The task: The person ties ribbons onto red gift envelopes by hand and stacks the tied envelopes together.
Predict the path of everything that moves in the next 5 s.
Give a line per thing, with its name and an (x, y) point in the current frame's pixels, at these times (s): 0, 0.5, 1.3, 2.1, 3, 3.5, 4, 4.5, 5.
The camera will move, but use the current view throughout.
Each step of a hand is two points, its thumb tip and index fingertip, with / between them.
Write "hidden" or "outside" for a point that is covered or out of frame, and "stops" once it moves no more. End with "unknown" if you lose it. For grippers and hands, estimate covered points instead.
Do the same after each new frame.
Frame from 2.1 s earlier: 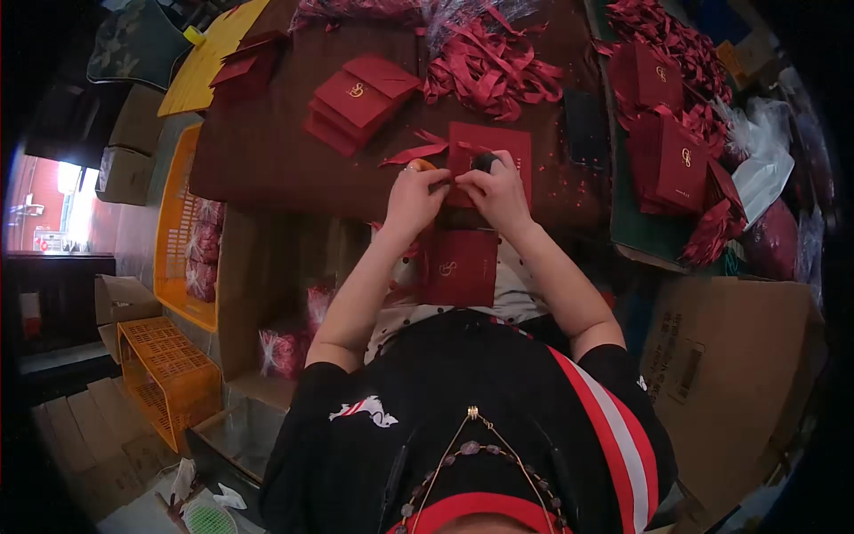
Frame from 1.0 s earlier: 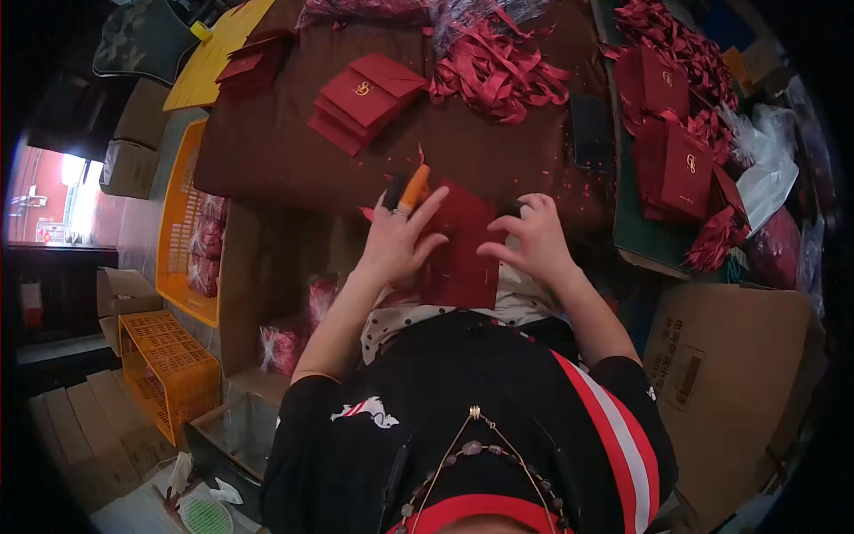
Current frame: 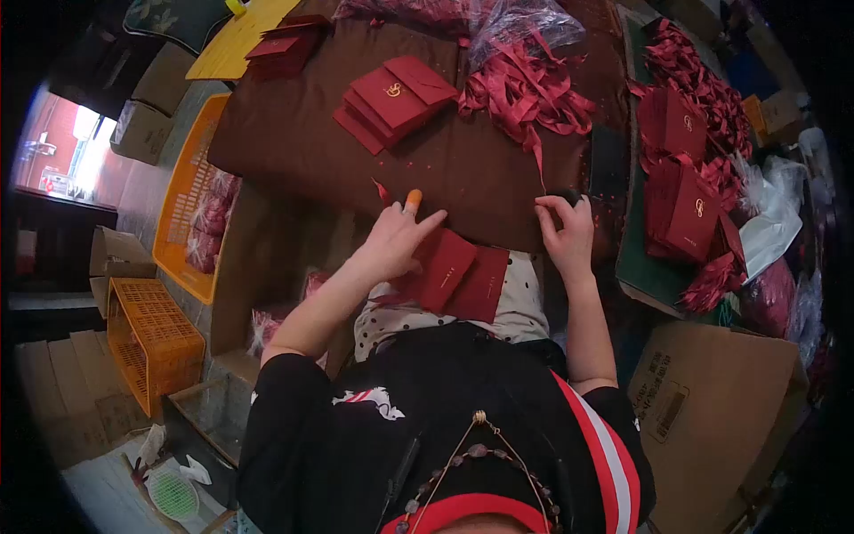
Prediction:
red gift envelope with gold logo: (438, 267) (450, 277) (459, 282) stops
red gift envelope with gold logo: (404, 89) (404, 89) (454, 124) (488, 184) (488, 194) (487, 197) (498, 196) (513, 190) (508, 186)
red satin ribbon: (538, 152) (546, 171) (562, 263) hidden hidden hidden hidden (479, 166) (481, 161)
left hand: (418, 267)/(445, 215) (447, 289)/(441, 232) (434, 166)/(439, 138) (471, 187)/(448, 158) (465, 179)/(454, 158) (465, 182)/(453, 161) (461, 177)/(461, 162) (411, 162)/(406, 155) (468, 207)/(474, 190)
right hand: (541, 207)/(543, 202) (547, 218)/(551, 213) (563, 231)/(565, 223) (479, 167)/(484, 163) (474, 169)/(479, 165) (472, 171)/(474, 167) (475, 175)/(480, 167) (488, 175)/(500, 154) (498, 226)/(483, 215)

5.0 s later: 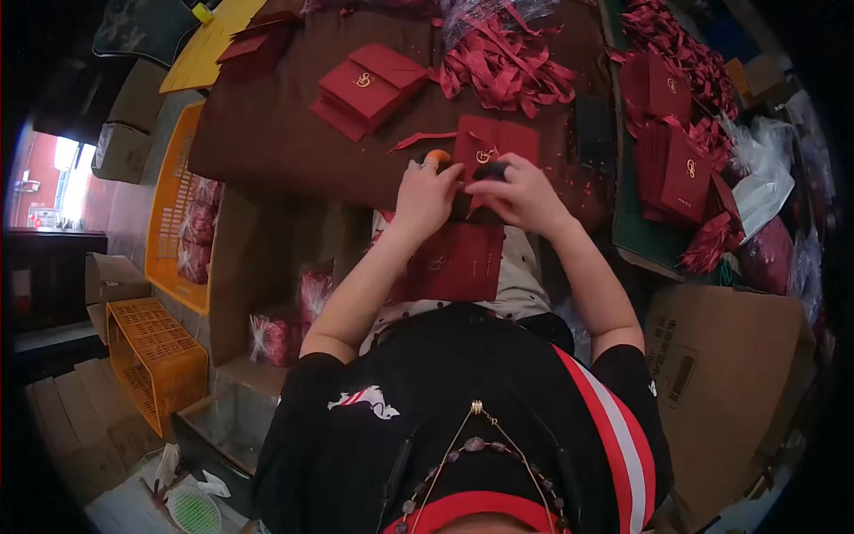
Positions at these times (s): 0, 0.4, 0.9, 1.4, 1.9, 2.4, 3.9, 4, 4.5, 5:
red satin ribbon: (464, 136) (461, 135) (469, 129) (465, 134) (465, 135) (465, 134) (485, 148) (478, 147) (460, 154) (427, 130)
left hand: (456, 185)/(460, 167) (465, 182)/(452, 158) (465, 181)/(447, 170) (463, 181)/(454, 163) (463, 184)/(456, 165) (461, 184)/(453, 161) (450, 174)/(451, 167) (436, 177)/(436, 173) (369, 177)/(366, 173) (438, 165)/(418, 128)
right hand: (489, 200)/(472, 190) (484, 176)/(479, 164) (477, 168)/(478, 161) (472, 173)/(476, 167) (470, 170)/(475, 165) (465, 178)/(471, 172) (496, 178)/(510, 156) (487, 180)/(502, 157) (512, 200)/(509, 180) (510, 109)/(514, 84)

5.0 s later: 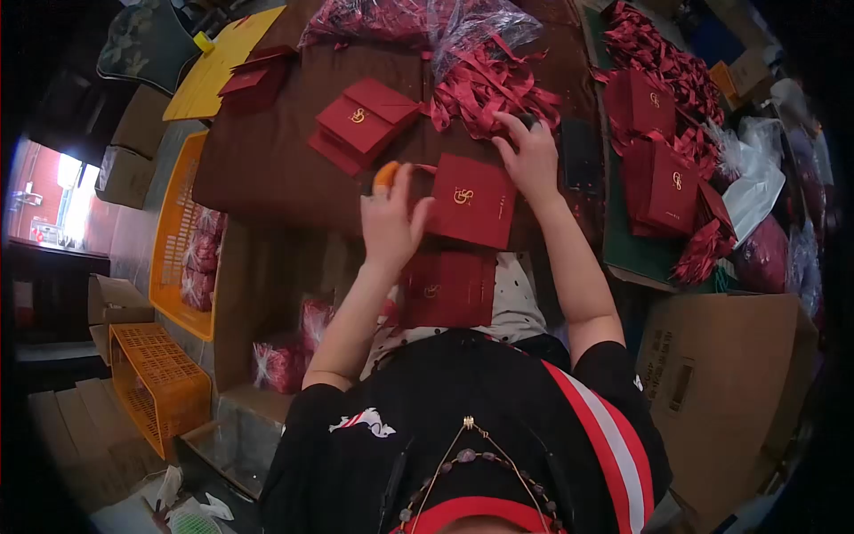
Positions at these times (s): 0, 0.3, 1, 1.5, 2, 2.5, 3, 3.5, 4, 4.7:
red satin ribbon: (424, 168) (424, 168) (424, 168) (404, 171) (397, 174) (398, 179) (401, 177) (402, 181) (411, 176) (422, 169)
red satin ribbon: hidden (508, 128) (522, 208) (535, 194) (517, 192) (517, 196) (509, 190) (516, 193) (517, 186) (463, 184)
left hand: (429, 198)/(409, 164) (457, 226)/(449, 201) (454, 213)/(444, 199) (450, 204)/(422, 172) (444, 199)/(427, 175) (448, 203)/(434, 174) (450, 205)/(437, 175) (443, 197)/(443, 171) (443, 188)/(443, 177) (461, 235)/(459, 210)
right hand: (496, 140)/(499, 115) (509, 151)/(508, 144) (539, 172)/(551, 171) (483, 183)/(482, 176) (452, 180)/(455, 174) (453, 187)/(456, 181) (452, 191)/(454, 184) (452, 184)/(458, 181) (457, 190)/(463, 175) (499, 178)/(502, 163)

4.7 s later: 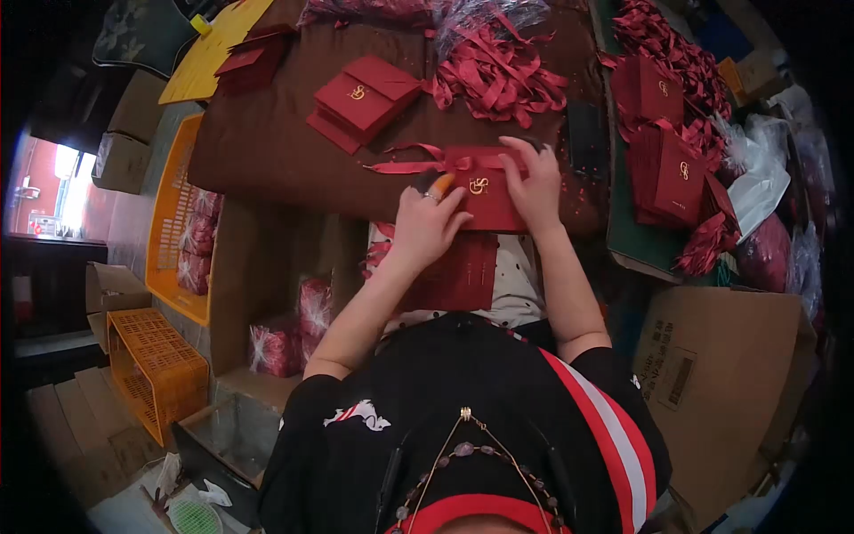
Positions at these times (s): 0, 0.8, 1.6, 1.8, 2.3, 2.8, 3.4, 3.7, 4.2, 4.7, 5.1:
red gift envelope with gold logo: (487, 188) (491, 189) (470, 164) (470, 161) (480, 167) (488, 158) (480, 164) (505, 151) stops
red satin ribbon: (423, 147) (421, 145) (399, 152) (397, 152) (406, 144) (430, 129) (412, 139) (446, 135) (451, 131) (458, 127) (446, 127)
red satin ribbon: (466, 163) (467, 164) (450, 157) (448, 156) (455, 152) (467, 148) (473, 145) (489, 142) (493, 138) (500, 136) (463, 164)
left hand: (462, 216)/(461, 189) (464, 213)/(461, 189) (455, 205)/(430, 183) (455, 203)/(435, 184) (448, 200)/(440, 178) (446, 192)/(446, 171) (442, 189)/(441, 181) (426, 182)/(422, 171) (449, 176)/(457, 162) (469, 168)/(470, 158) (401, 172)/(403, 168)
right hand: (503, 157)/(507, 142) (553, 131)/(546, 130) (469, 188)/(469, 181) (463, 190)/(465, 185) (462, 196)/(463, 188) (463, 189)/(467, 181) (469, 188)/(487, 154) (486, 173)/(499, 147) (484, 176)/(498, 150) (486, 176)/(502, 149) (487, 174)/(508, 149)

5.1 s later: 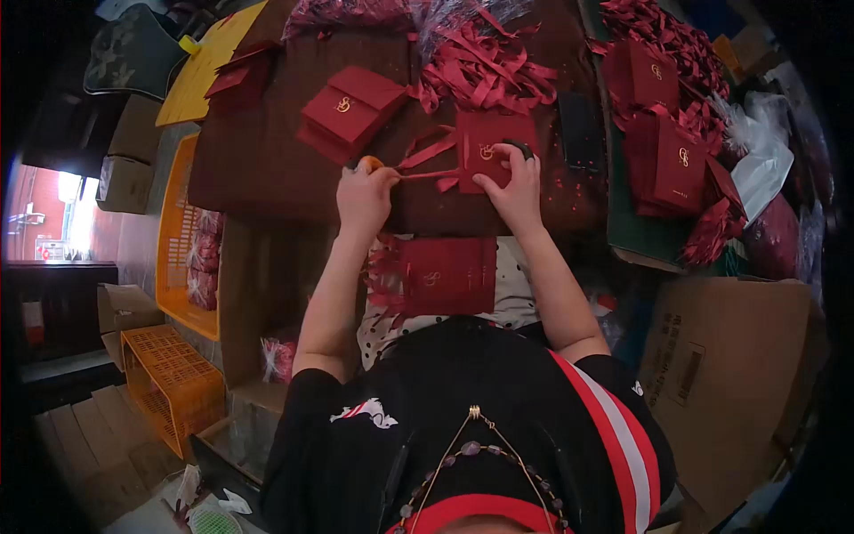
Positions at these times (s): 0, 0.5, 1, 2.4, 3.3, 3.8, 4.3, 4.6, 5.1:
red gift envelope with gold logo: (496, 152) (448, 255) (447, 285) stops
red gift envelope with gold logo: (354, 103) (354, 103) (351, 103) (451, 182) (472, 192) (470, 192) (469, 192) (484, 191) (480, 190)
red satin ribbon: hidden hidden (421, 96) (552, 205) (531, 206) (527, 207) (535, 198) (537, 207) (462, 170)
left hand: (391, 181)/(394, 178) (431, 220)/(435, 187) (379, 157)/(364, 127) (438, 180)/(404, 156) (441, 189)/(427, 168) (439, 189)/(428, 171) (437, 191)/(428, 167) (437, 180)/(438, 165) (407, 171)/(403, 166)
right hand: (478, 176)/(498, 150) (454, 281)/(459, 247) (432, 123)/(426, 108) (471, 157)/(473, 152) (445, 175)/(451, 171) (443, 175)/(449, 173) (440, 175)/(445, 169) (451, 171)/(460, 169) (452, 179)/(461, 165)

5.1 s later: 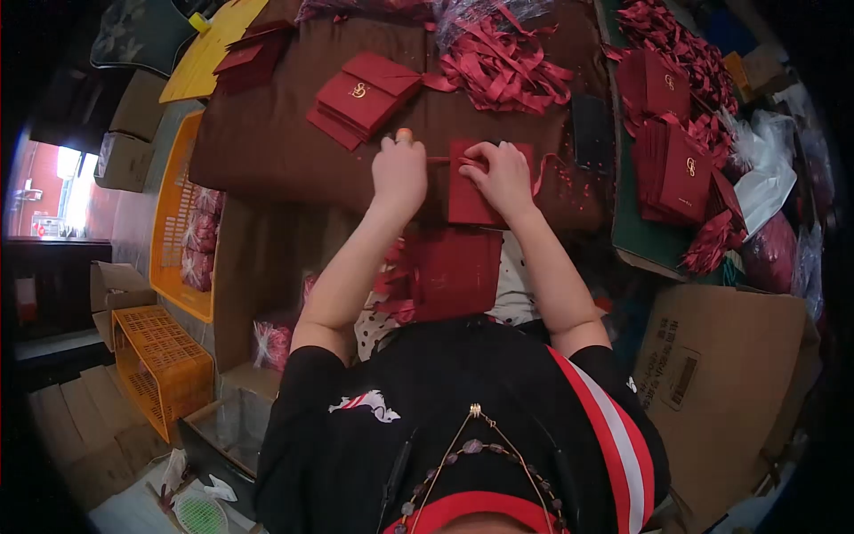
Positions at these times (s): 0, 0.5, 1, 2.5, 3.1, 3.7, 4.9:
red gift envelope with gold logo: (488, 183) (489, 182) (489, 181) (484, 162) stops
red satin ribbon: (474, 162) (474, 166) (487, 162) (458, 145) stops
left hand: (418, 159)/(414, 154) (462, 196)/(457, 177) (462, 198)/(456, 178) (445, 187)/(439, 169) (444, 187)/(441, 170) (444, 190)/(439, 174) (442, 190)/(440, 177)
right hand: (463, 170)/(473, 156) (491, 160)/(495, 145) (556, 170)/(547, 165) (455, 183)/(459, 177) stops

